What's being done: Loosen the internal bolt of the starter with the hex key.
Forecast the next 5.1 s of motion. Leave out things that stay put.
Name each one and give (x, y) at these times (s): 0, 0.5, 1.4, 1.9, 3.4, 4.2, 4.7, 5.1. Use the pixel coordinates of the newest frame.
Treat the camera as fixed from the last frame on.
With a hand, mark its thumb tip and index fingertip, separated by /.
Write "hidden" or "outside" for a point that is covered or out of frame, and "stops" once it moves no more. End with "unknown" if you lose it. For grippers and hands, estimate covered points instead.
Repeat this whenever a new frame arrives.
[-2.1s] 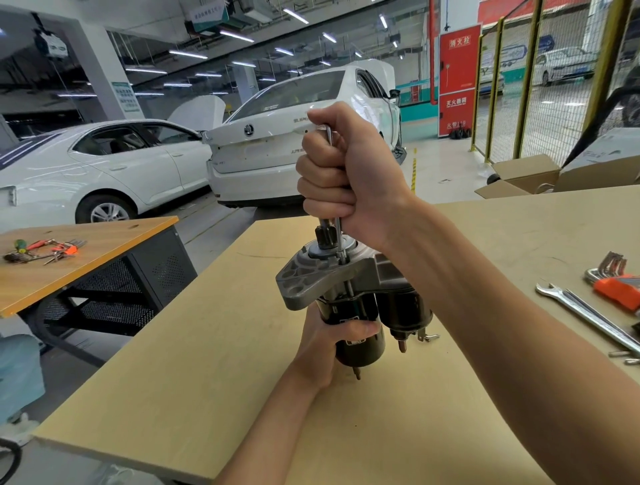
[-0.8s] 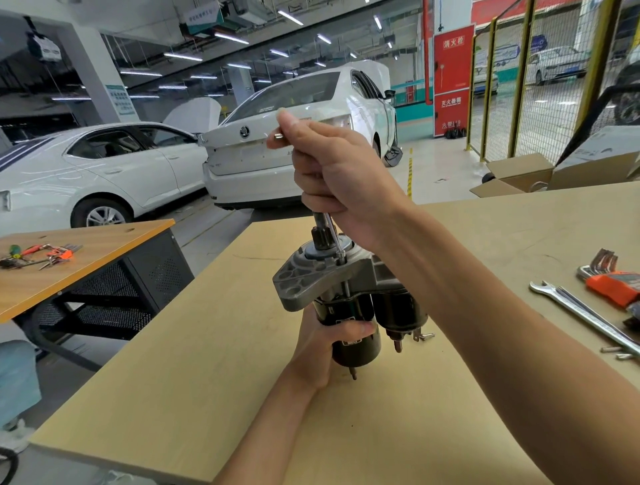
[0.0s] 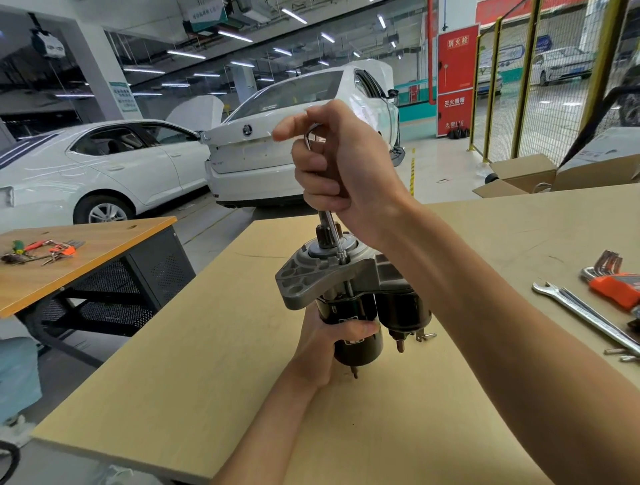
silver L-shaped hex key: (322, 186) (320, 186) (326, 185) (336, 192) (317, 180) (331, 182) (318, 184) (323, 191)
right hand: (307, 119)/(282, 142) (303, 112)/(293, 135) (289, 108)/(281, 145) (286, 110)/(343, 151) (300, 123)/(287, 142) (309, 119)/(319, 150) (287, 120)/(261, 152) (285, 131)/(266, 167)

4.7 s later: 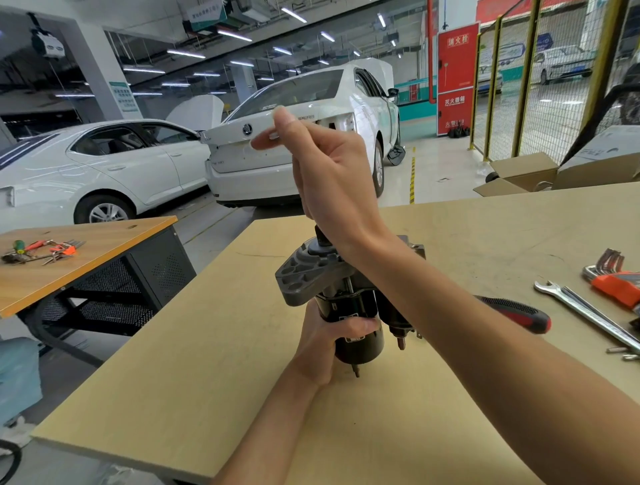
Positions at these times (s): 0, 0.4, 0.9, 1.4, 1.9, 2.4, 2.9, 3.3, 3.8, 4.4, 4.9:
silver L-shaped hex key: (318, 182) (323, 189) (324, 183) (322, 181) (317, 179) (314, 179) (328, 182) (333, 182) (318, 182) (318, 181) (330, 180)
left hand: (380, 328)/(363, 293) (382, 325)/(367, 296) (377, 319)/(374, 287) (378, 322)/(374, 296) stops
right hand: (287, 118)/(261, 150) (284, 130)/(266, 165) (288, 119)/(289, 175) (284, 125)/(259, 127) (301, 112)/(269, 135) (317, 103)/(290, 136) (301, 115)/(281, 122) (304, 114)/(341, 158) (309, 116)/(300, 160) (322, 109)/(291, 125) (315, 106)/(300, 118)

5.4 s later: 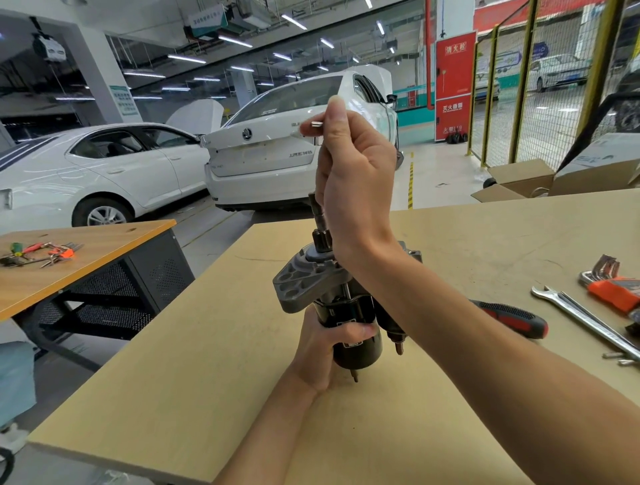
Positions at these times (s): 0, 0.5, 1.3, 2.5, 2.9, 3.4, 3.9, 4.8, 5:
silver L-shaped hex key: (341, 185) (337, 184) (337, 186) (331, 190) (337, 186) (330, 191) stops
left hand: (377, 329)/(374, 298) (375, 327)/(372, 294) (365, 320)/(369, 292) (374, 328)/(371, 294) stops
right hand: (335, 107)/(302, 136) (304, 117)/(330, 170) (330, 126)/(357, 151) (301, 115)/(343, 164) (313, 131)/(313, 151) (292, 133)/(293, 156) (315, 120)/(299, 168) (299, 118)/(273, 137) (294, 118)/(271, 147)

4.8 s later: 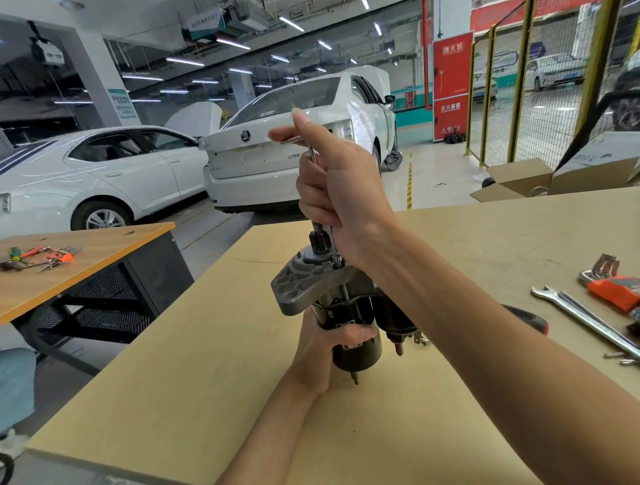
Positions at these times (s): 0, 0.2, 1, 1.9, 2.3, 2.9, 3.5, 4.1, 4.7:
silver L-shaped hex key: (322, 192) (325, 194) (321, 191) (322, 189) (322, 193) (331, 189) (318, 192) (324, 194) (335, 195)
right hand: (295, 121)/(269, 140) (291, 120)/(267, 150) (316, 123)/(277, 159) (308, 126)/(294, 141) (298, 123)/(266, 140) (302, 124)/(333, 163) (316, 129)/(296, 131) (291, 130)/(262, 136) (283, 120)/(346, 163)

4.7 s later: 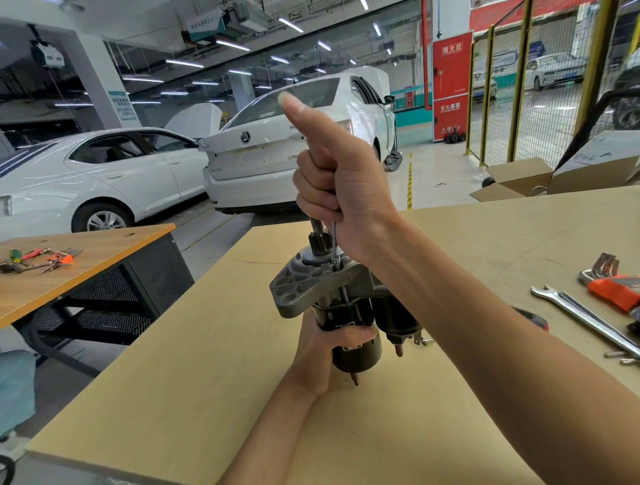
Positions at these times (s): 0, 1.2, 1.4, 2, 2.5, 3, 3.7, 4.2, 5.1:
left hand: (375, 329)/(360, 297) (374, 331)/(363, 302) (374, 333)/(361, 303) (376, 328)/(367, 296) (373, 331)/(370, 299) (374, 337)/(364, 307) (371, 343)/(361, 306) (373, 340)/(359, 307) (373, 335)/(360, 301)
right hand: (280, 121)/(344, 163) (291, 112)/(326, 151) (299, 110)/(323, 152) (288, 112)/(250, 153) (297, 129)/(316, 196) (295, 127)/(278, 139) (311, 119)/(311, 160) (327, 117)/(316, 159) (312, 119)/(313, 144)

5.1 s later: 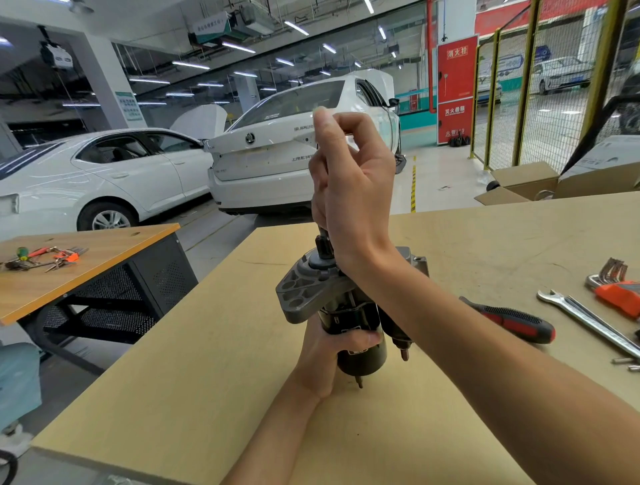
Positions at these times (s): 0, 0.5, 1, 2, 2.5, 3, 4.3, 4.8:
left hand: (379, 337)/(365, 303) (383, 340)/(369, 308) (388, 345)/(371, 307) (384, 335)/(367, 301) (383, 331)/(372, 300) (385, 331)/(379, 297) (382, 339)/(372, 298) (379, 336)/(382, 302)
right hand: (322, 121)/(322, 146) (323, 103)/(345, 154) (316, 131)/(297, 134) (314, 116)/(293, 161) (316, 123)/(332, 171) (343, 116)/(313, 162) (319, 121)/(318, 160) (350, 120)/(319, 154)

